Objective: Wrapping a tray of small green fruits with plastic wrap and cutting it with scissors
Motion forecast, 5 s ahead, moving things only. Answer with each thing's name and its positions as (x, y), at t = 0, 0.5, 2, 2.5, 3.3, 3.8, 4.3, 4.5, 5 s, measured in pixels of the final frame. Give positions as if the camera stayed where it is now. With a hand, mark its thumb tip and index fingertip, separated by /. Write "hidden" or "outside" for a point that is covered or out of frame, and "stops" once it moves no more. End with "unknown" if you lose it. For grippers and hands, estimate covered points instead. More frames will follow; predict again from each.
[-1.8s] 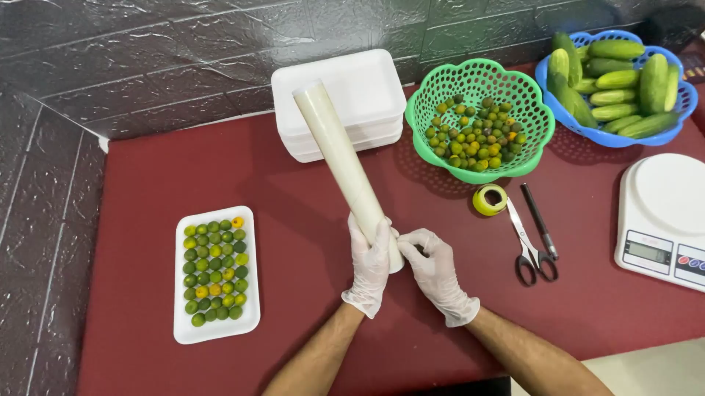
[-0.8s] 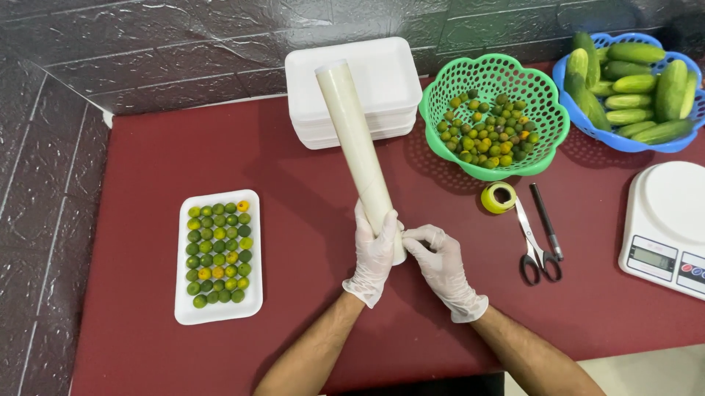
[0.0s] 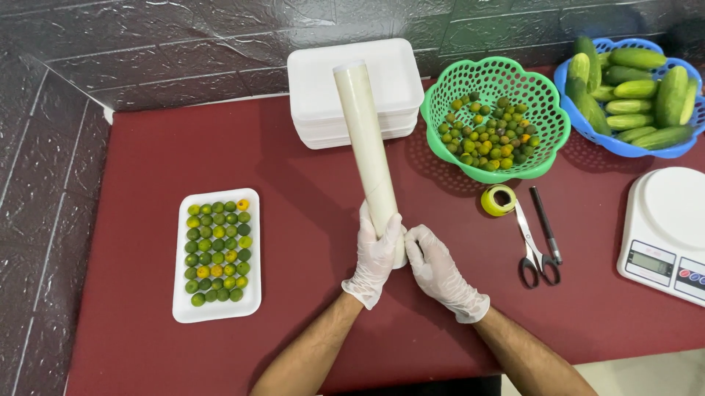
roll of clear plastic wrap: (372, 167) (369, 168) (372, 173) (370, 172) (374, 177) (379, 180) (382, 180) (383, 184) (381, 186)
left hand: (394, 216)/(373, 192) (394, 216)/(374, 193) (388, 216)/(374, 196) (389, 216)/(375, 196) (390, 218)/(383, 200) (393, 218)/(381, 199) (400, 219)/(387, 202) (407, 220)/(392, 204) (403, 227)/(394, 207)
right hand: (408, 241)/(406, 251) (402, 244)/(399, 242) (410, 245)/(407, 240) (406, 250)/(408, 235) (411, 251)/(406, 234) (402, 232)/(396, 228) (406, 227)/(403, 234) (411, 226)/(407, 235) (411, 226)/(408, 236)

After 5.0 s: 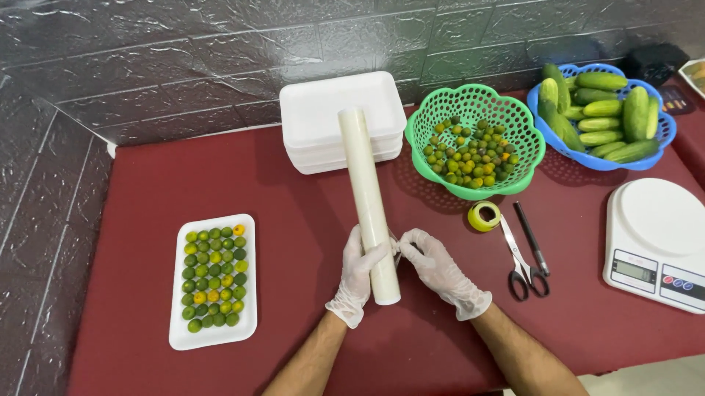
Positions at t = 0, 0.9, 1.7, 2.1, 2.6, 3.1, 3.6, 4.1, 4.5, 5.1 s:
roll of clear plastic wrap: (369, 206) (382, 210) (371, 227) (373, 230) (379, 232) (379, 235) (372, 248) (372, 249) (376, 253) (379, 255)
left hand: (391, 244)/(382, 225) (399, 251)/(387, 234) (389, 249)/(382, 223) (390, 252)/(385, 224) (397, 257)/(388, 232) (397, 254)/(388, 230) (382, 240)/(380, 232) (379, 244)/(381, 227) (385, 247)/(383, 232) (391, 251)/(386, 235)
right hand: (399, 243)/(397, 253) (399, 240)/(393, 242) (394, 247)/(394, 255) (394, 247)/(390, 253) (389, 232)/(384, 236) (393, 233)/(390, 239) (391, 241)/(391, 249) (392, 243)/(389, 249) (390, 225)/(380, 223) (384, 224)/(379, 232)

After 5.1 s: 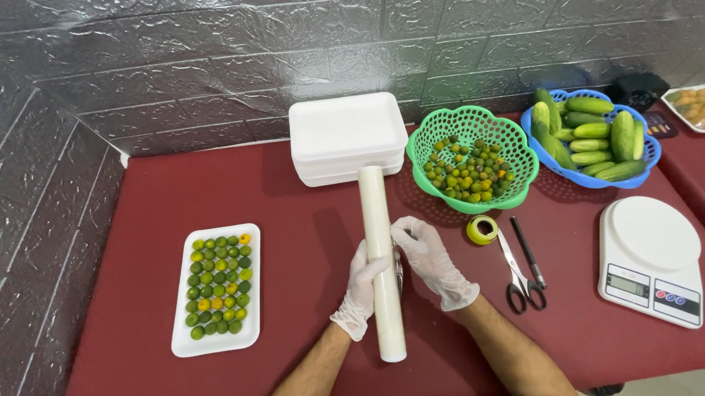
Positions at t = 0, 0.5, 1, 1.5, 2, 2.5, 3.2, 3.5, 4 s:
roll of clear plastic wrap: (381, 262) (375, 268) (374, 273) (377, 275) (380, 277) (378, 277) stops
left hand: (393, 258)/(388, 243) (384, 241)/(380, 230) (382, 249)/(380, 235) (387, 248)/(380, 238) (392, 251)/(382, 243) (390, 251)/(383, 243) (382, 251)/(384, 247) (380, 247)/(379, 240) (377, 246)/(377, 238)
right hand: (386, 232)/(382, 239) (388, 234)/(385, 242) (388, 239)/(385, 246) (382, 213)/(377, 214) (385, 211)/(382, 217) (389, 209)/(387, 216) (388, 217)/(384, 222) (388, 220)/(384, 226) (394, 228)/(384, 246)

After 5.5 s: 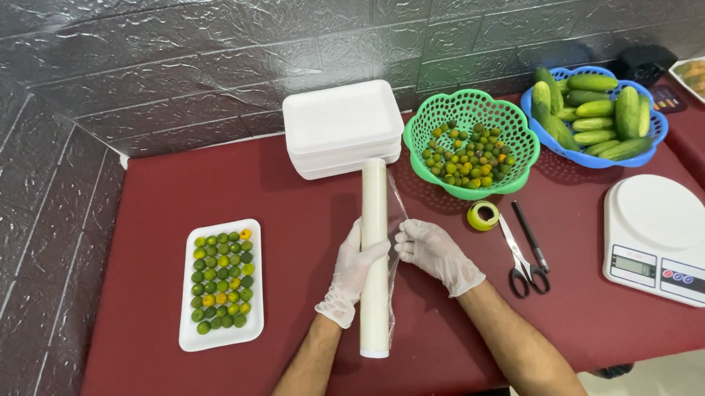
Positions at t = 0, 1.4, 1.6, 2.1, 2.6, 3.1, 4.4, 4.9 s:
roll of clear plastic wrap: (374, 256) (379, 261) (379, 261) (375, 260) (375, 261) (374, 260) (365, 252) (360, 249)
left hand: (390, 241)/(373, 211) (401, 254)/(380, 215) (402, 255)/(381, 216) (393, 252)/(384, 219) (391, 246)/(389, 228) (392, 249)/(387, 229) (380, 239)/(369, 217) (369, 234)/(356, 216)
right hand: (402, 224)/(399, 229) (400, 188)/(397, 185) (400, 187)/(397, 187) (405, 185)/(398, 187) (405, 177)/(389, 190) (394, 188)/(387, 190) (379, 251)/(378, 262) (382, 246)/(381, 253)

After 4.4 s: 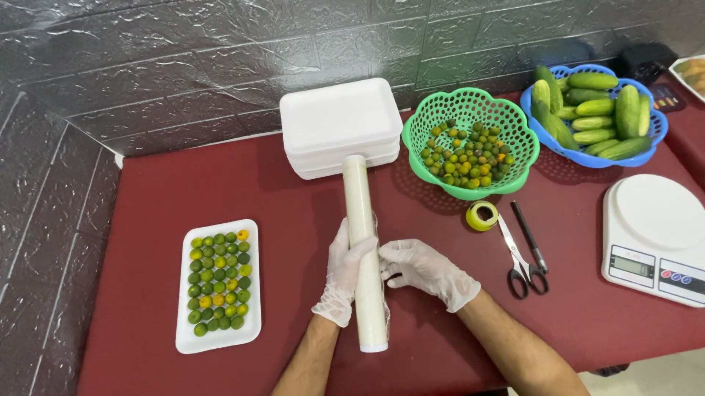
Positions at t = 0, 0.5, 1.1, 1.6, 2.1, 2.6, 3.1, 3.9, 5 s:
roll of clear plastic wrap: (363, 252) (358, 249) (354, 246) (352, 245) (347, 244) (345, 244) (336, 245) (353, 257) (354, 259)
left hand: (379, 239)/(367, 217) (368, 233)/(354, 215) (363, 232)/(346, 211) (362, 231)/(347, 207) (356, 231)/(344, 209) (350, 228)/(346, 213) (337, 227)/(340, 217) (357, 240)/(366, 230) (361, 244)/(366, 234)
right hand: (377, 251)/(376, 262) (381, 246)/(380, 252) (387, 241)/(385, 248) (383, 289)/(372, 283) (380, 312)/(370, 304) (382, 307)/(388, 315) (380, 313)/(382, 310) (384, 189)/(373, 197) (386, 201)/(385, 204)

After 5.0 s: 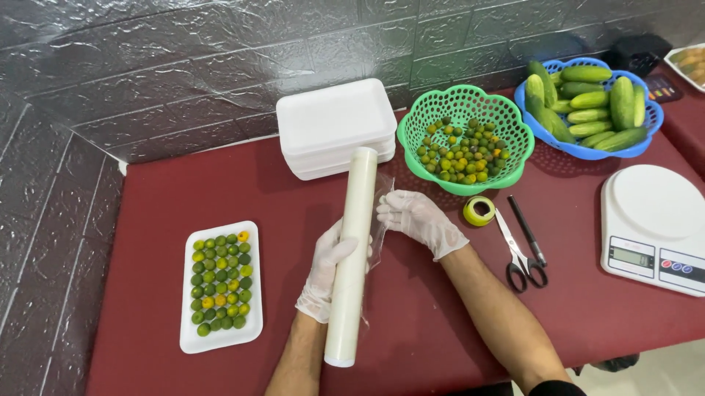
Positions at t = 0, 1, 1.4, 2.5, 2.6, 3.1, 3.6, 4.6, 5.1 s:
roll of clear plastic wrap: (352, 254) (352, 251) (353, 250) (343, 244) (342, 245) (339, 242) (335, 239) (330, 246) (350, 255)
left hand: (358, 238)/(364, 229) (362, 233)/(361, 223) (361, 234)/(356, 221) (347, 231)/(350, 221) (343, 228)/(350, 220) (333, 222)/(346, 214) (328, 218)/(335, 199) (340, 232)/(342, 226) (364, 252)/(367, 238)
right hand: (384, 197)/(383, 200) (380, 223)/(364, 239) (379, 235)/(376, 241) (388, 229)/(388, 237) (388, 229)/(387, 237) (396, 214)/(370, 233) (381, 281)/(376, 280) (392, 284)/(391, 286) (402, 209)/(391, 212)

